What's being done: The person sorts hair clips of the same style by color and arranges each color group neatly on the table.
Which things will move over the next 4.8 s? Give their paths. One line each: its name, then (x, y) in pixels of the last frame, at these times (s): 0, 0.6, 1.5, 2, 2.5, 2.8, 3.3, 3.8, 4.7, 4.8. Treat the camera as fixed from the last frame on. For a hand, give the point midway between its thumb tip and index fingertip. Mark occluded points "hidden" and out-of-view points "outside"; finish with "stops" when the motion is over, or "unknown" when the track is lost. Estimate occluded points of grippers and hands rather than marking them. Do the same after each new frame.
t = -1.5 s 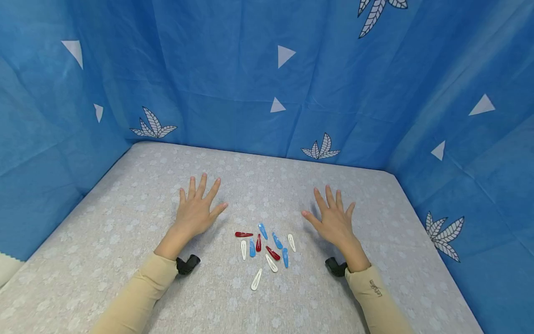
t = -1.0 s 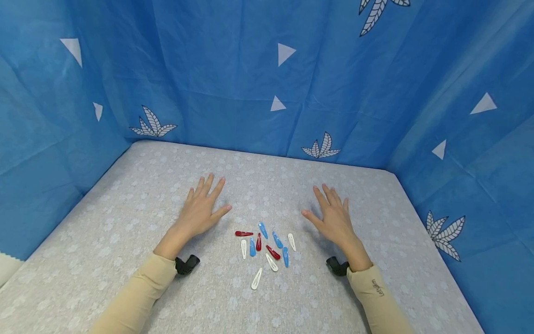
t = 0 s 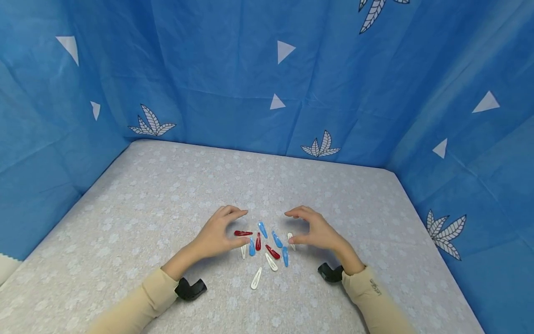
blue hair clip: (252, 248) (252, 248) (252, 248) (252, 248) (252, 249) (252, 249) (252, 240) (252, 205) (260, 184) (259, 185)
blue hair clip: (277, 239) (277, 239) (277, 239) (278, 241) (278, 241) (278, 239) (283, 228) (286, 203) (275, 181) (273, 182)
left hand: (247, 227) (253, 245) (252, 251) (252, 251) (253, 251) (253, 250) (252, 242) (252, 205) (259, 182) (259, 183)
right hand: (286, 230) (278, 237) (274, 242) (274, 244) (274, 244) (274, 240) (280, 230) (284, 203) (273, 181) (270, 182)

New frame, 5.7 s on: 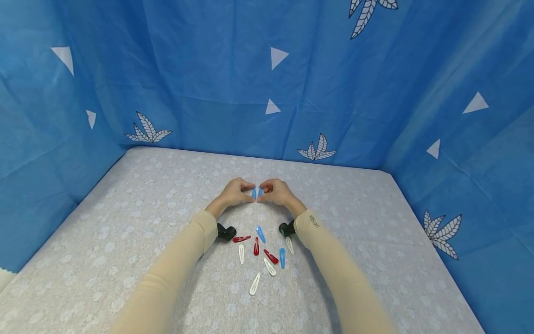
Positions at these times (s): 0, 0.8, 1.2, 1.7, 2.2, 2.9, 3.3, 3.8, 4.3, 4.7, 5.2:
blue hair clip: (260, 234) (260, 234) (260, 234) (260, 234) (260, 234) (261, 234) (261, 233) (266, 216) (270, 190) stops
right hand: (257, 194) (262, 194) (265, 206) (261, 227) (258, 233) (257, 237) (257, 235) (264, 218) (268, 190) stops

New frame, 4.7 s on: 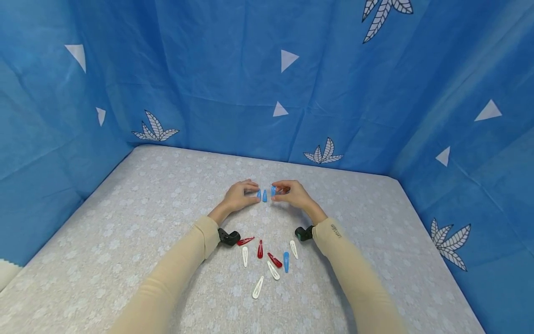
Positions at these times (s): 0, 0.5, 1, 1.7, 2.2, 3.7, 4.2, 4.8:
right hand: (272, 192) (271, 194) (269, 196) (269, 197) (282, 199) (284, 267) stops

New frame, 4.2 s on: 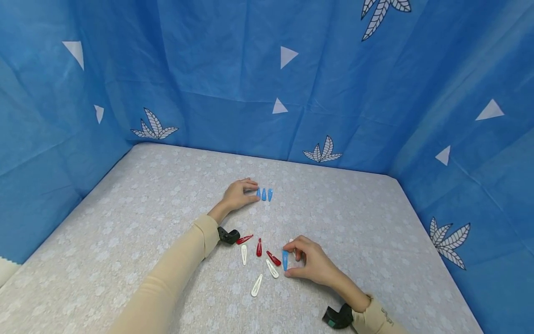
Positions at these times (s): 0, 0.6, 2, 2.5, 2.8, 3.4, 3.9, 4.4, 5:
blue hair clip: (285, 260) (285, 260) (289, 196) (284, 190) (282, 190) (278, 194) stops
right hand: (282, 265) (281, 264) (287, 198) (283, 190) (280, 191) (276, 195) stops

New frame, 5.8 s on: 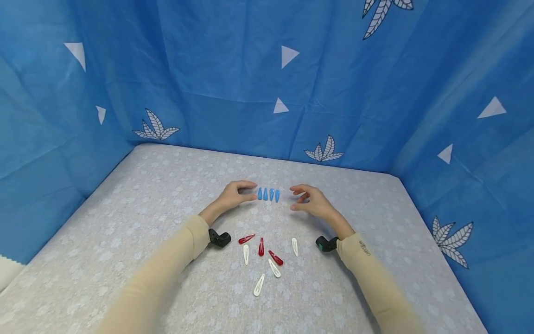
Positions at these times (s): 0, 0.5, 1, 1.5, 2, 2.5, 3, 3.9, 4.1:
left hand: (255, 192) (252, 202) (247, 224) (245, 234) (246, 237) (248, 241) stops
right hand: (290, 199) (294, 210) (287, 229) (269, 240) (261, 246) (259, 248) stops

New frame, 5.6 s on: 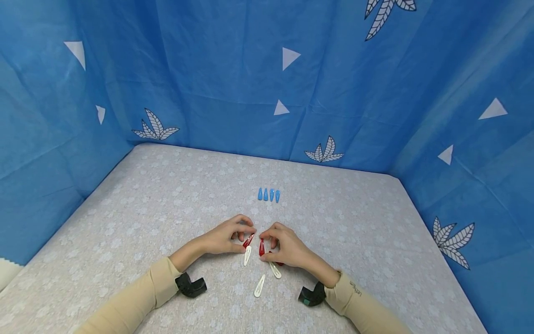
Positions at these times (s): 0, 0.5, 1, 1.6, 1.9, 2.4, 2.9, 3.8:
red hair clip: (248, 240) (248, 241) (247, 241) (244, 232) (249, 218) (255, 207) stops
red hair clip: (262, 248) (262, 248) (262, 248) (265, 241) (266, 224) (265, 208) stops
left hand: (251, 244) (251, 244) (251, 244) (247, 235) (252, 220) (258, 210) stops
right hand: (258, 250) (258, 250) (258, 250) (262, 243) (263, 226) (263, 209) stops

